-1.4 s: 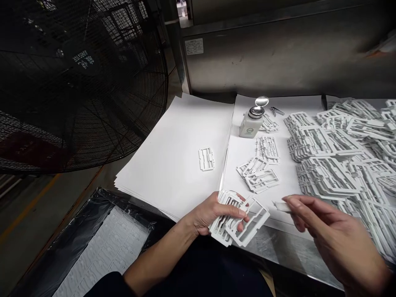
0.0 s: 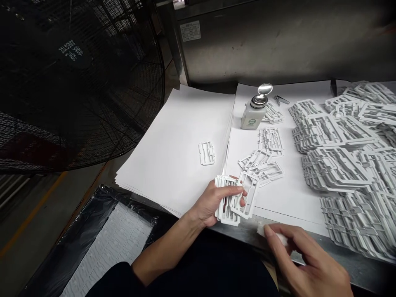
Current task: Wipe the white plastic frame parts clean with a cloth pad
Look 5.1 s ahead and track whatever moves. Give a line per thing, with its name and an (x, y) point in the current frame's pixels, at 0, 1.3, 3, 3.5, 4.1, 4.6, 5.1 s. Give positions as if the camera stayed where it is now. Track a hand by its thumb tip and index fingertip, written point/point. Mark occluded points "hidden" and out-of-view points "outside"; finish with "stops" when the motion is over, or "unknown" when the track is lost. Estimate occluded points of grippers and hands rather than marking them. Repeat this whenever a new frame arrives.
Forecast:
stack of white plastic frames: (226, 200) (235, 205) (226, 207) (223, 199) (220, 196) stops
single white plastic frame: (245, 195) (259, 210) (264, 221) (258, 205) (251, 196) stops
small white cloth pad: (267, 232) (254, 235) hidden (283, 241) (287, 235) (281, 225) (266, 229)
left hand: (245, 188)/(247, 193) (259, 208)/(254, 194) (246, 198)/(246, 190) (240, 189)/(237, 180) (238, 185)/(232, 177) (240, 187)/(234, 179) (237, 183)/(232, 177)
right hand: (264, 234)/(264, 232) (256, 225)/(253, 230) unknown

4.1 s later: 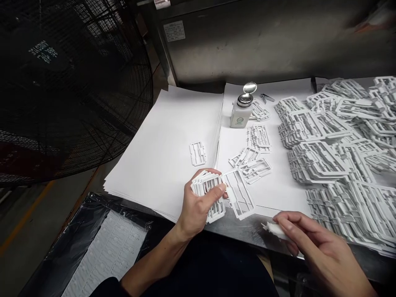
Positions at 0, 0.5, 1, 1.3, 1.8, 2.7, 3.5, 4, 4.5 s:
stack of white plastic frames: (209, 196) (210, 198) (209, 195) (214, 197) (215, 210) (218, 216) (215, 205) (218, 202) (218, 201)
single white plastic frame: (239, 194) (239, 194) (239, 193) (241, 193) (234, 206) (237, 214) (232, 197) (230, 196) (260, 195)
small white cloth pad: (276, 229) (269, 220) (256, 225) (262, 216) (272, 198) (240, 185) (251, 226) (248, 228) (267, 225)
left hand: (226, 184)/(220, 177) (228, 186)/(222, 178) (225, 182)/(220, 176) (234, 186)/(226, 179) (228, 194)/(240, 188) (228, 197)/(244, 198) (223, 185)/(235, 182) (229, 183)/(237, 182) (226, 177)/(233, 179)
right hand: (280, 222)/(276, 224) (272, 216)/(272, 219) (259, 222)/(259, 218) (255, 223)/(250, 215) (272, 203)/(276, 188) (251, 190)/(251, 181) (248, 230)/(247, 223) (247, 232)/(248, 217) (273, 225)/(273, 221)

